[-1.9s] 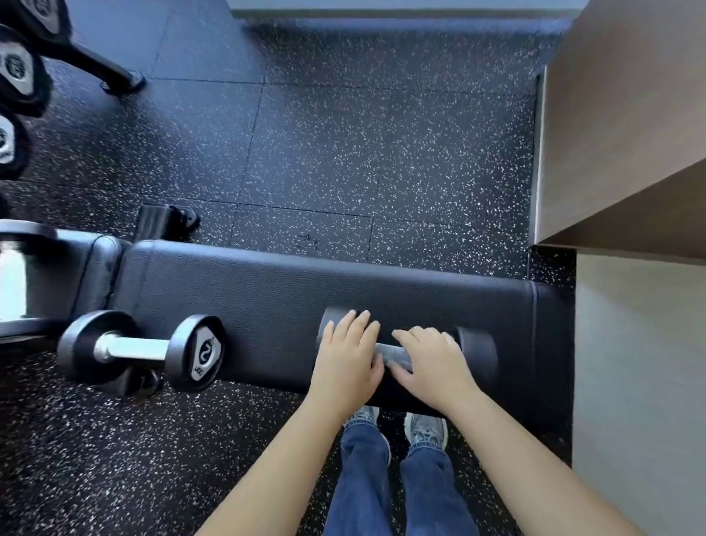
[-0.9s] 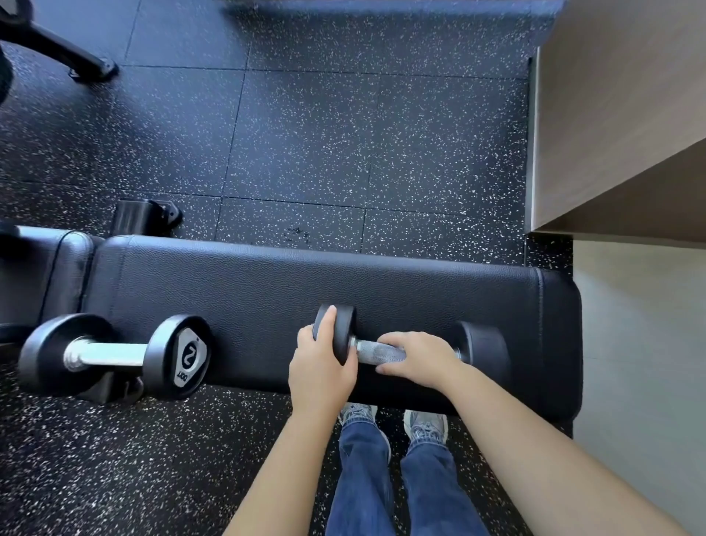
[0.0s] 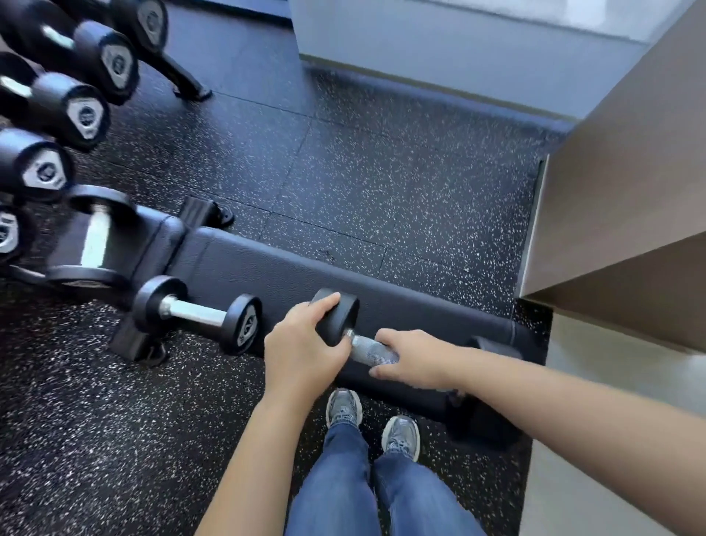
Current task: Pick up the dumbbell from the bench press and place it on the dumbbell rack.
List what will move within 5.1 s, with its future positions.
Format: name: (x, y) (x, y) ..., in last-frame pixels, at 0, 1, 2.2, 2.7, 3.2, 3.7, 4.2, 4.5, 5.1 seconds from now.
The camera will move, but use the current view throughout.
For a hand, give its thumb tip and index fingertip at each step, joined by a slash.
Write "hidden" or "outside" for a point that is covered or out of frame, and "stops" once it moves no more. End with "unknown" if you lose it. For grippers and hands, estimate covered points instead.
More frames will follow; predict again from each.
black 6 kg dumbbell: (404, 362) outside outside outside outside outside outside outside outside
left hand: (350, 334)/(337, 292) outside outside outside outside outside outside outside outside
right hand: (367, 371)/(380, 358) outside outside outside outside outside outside outside outside

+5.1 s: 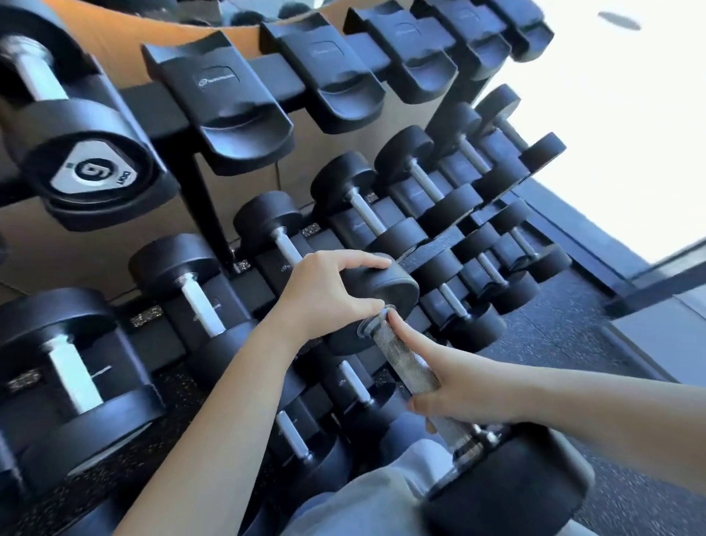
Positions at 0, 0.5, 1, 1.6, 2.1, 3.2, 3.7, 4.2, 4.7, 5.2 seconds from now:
black 6 kg dumbbell: (425, 387) (449, 289) (425, 198) (252, 101) (218, 69) (209, 45) stops
left hand: (385, 304)/(396, 265) (401, 242)/(384, 198) (381, 159)/(362, 119) (216, 26)/outside outside (218, 68)/(204, 41) (235, 103)/(212, 61) (230, 112)/(209, 65) (233, 117)/(210, 67) (233, 109)/(212, 66)
right hand: (408, 401)/(384, 300) (441, 303)/(408, 233) (413, 216)/(382, 157) (239, 96)/(224, 34) (199, 66)/(199, 6) (223, 62)/(214, 54) (259, 109)/(239, 52) (263, 113)/(248, 64) (261, 106)/(238, 59) (263, 117)/(255, 75)

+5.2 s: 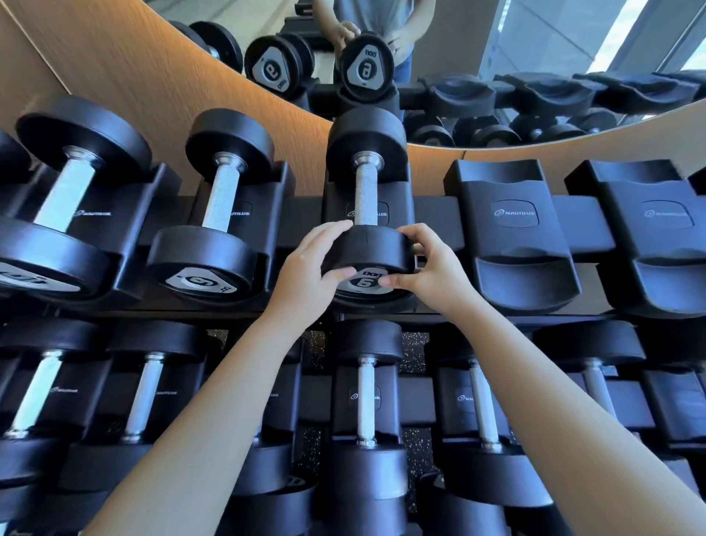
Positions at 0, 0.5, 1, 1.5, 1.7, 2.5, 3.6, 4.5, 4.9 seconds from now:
left hand: (350, 267)/(350, 221) (347, 269)/(345, 221) (292, 338)/(294, 305) (186, 475)/(177, 431) outside/(119, 497) unknown
right hand: (380, 283)/(392, 241) (379, 281)/(389, 238) (360, 325)/(374, 280) (233, 470)/(237, 415) (195, 523)/(190, 465) unknown

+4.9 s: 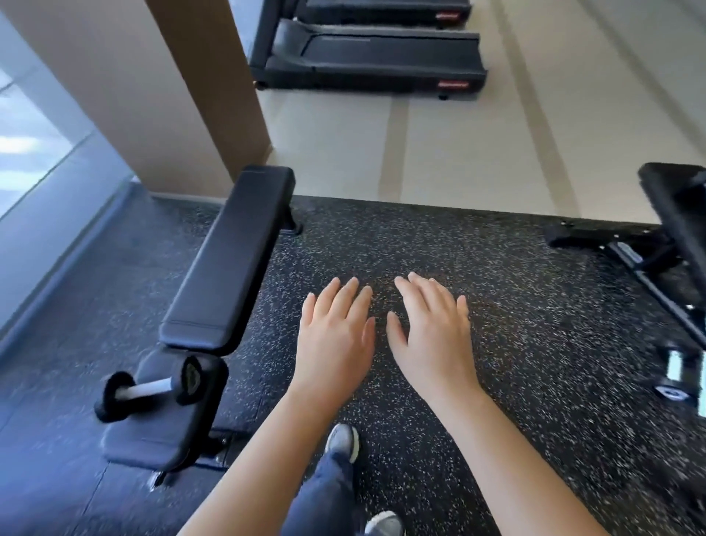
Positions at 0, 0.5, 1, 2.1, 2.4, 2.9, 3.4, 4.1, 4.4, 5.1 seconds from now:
small black 2 kg dumbbell: (148, 389) (148, 389) (148, 389) (148, 389) (148, 389) (148, 389) (155, 392) (159, 387) (127, 374) (9, 315)
left hand: (366, 325)/(363, 293) (349, 209)/(345, 186) (287, 201)/(274, 183) (82, 390)/(52, 397) (116, 400)/(92, 407) (149, 401)/(128, 407) (160, 399)/(141, 406) (145, 390)/(123, 399) (123, 381)/(82, 389) outside
right hand: (392, 314)/(398, 279) (368, 203)/(374, 178) (306, 185)/(300, 164) (113, 341)/(87, 335) (128, 367)/(104, 366) (149, 389)/(133, 390) (157, 402)/(130, 392) (156, 398)/(143, 402) (139, 376)/(98, 392) (34, 312)/outside

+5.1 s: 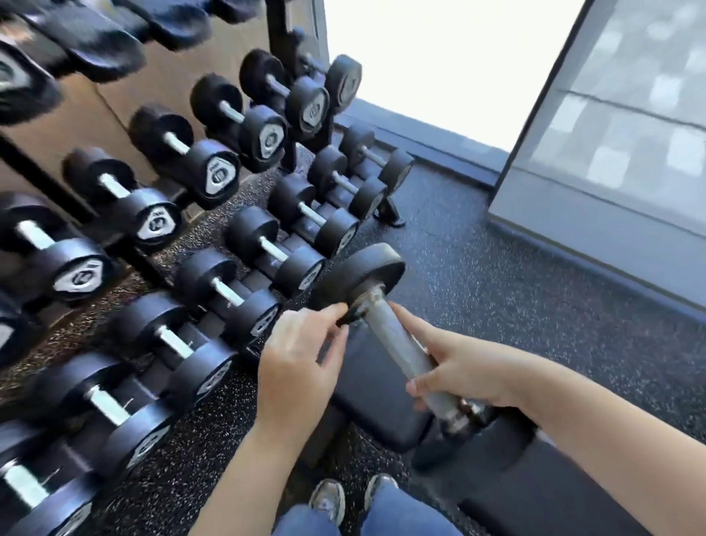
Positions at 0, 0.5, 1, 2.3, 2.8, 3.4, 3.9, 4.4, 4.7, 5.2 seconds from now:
small black 2 kg dumbbell: (413, 359) (389, 358) (268, 259) (147, 101) (253, 11) outside (290, 26) (384, 17) outside outside
left hand: (342, 324)/(340, 304) (309, 309)/(299, 253) (211, 188)/(205, 138) (129, 60)/(112, 20) outside outside outside outside outside outside
right hand: (408, 386)/(386, 298) (390, 393)/(336, 302) (254, 292)/(247, 209) (141, 122)/(151, 74) (251, 29)/outside (271, 19)/outside (286, 45)/(299, 14) (378, 32)/(386, 6) (429, 7)/outside outside

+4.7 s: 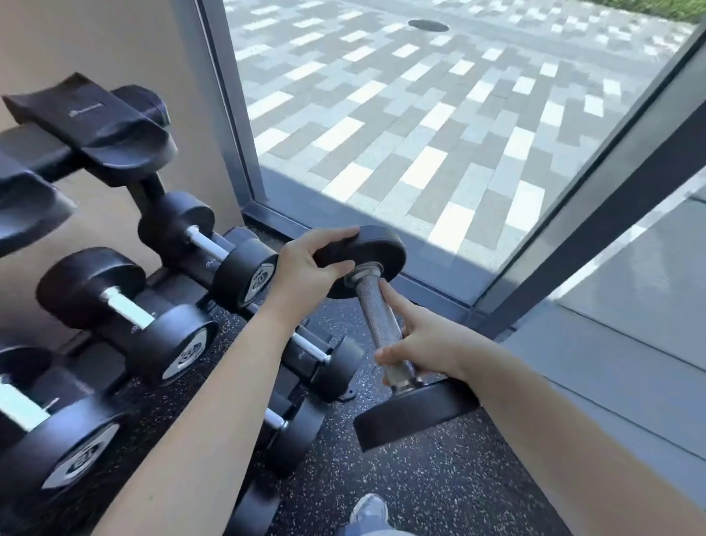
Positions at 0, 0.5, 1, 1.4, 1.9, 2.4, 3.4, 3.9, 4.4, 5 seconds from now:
small black 2 kg dumbbell: (385, 329) (329, 221) (193, 159) (152, 122) (116, 71) (84, 62) (59, 41) (67, 49) (69, 50) (65, 59)
left hand: (353, 262)/(360, 226) (300, 189)/(300, 150) (168, 136)/(152, 95) (122, 106)/(104, 69) (69, 62)/(46, 24) (36, 47)/(17, 13) (93, 105)/(83, 94) (100, 121)/(80, 99) (94, 117)/(77, 94) (141, 174)/(116, 158)
right hand: (371, 351)/(374, 269) (323, 260)/(318, 198) (212, 202)/(192, 148) (169, 164)/(147, 120) (129, 110)/(101, 71) (97, 97)/(70, 57) (99, 84)/(88, 82) (133, 113)/(121, 91) (132, 113)/(123, 99) (176, 155)/(158, 135)

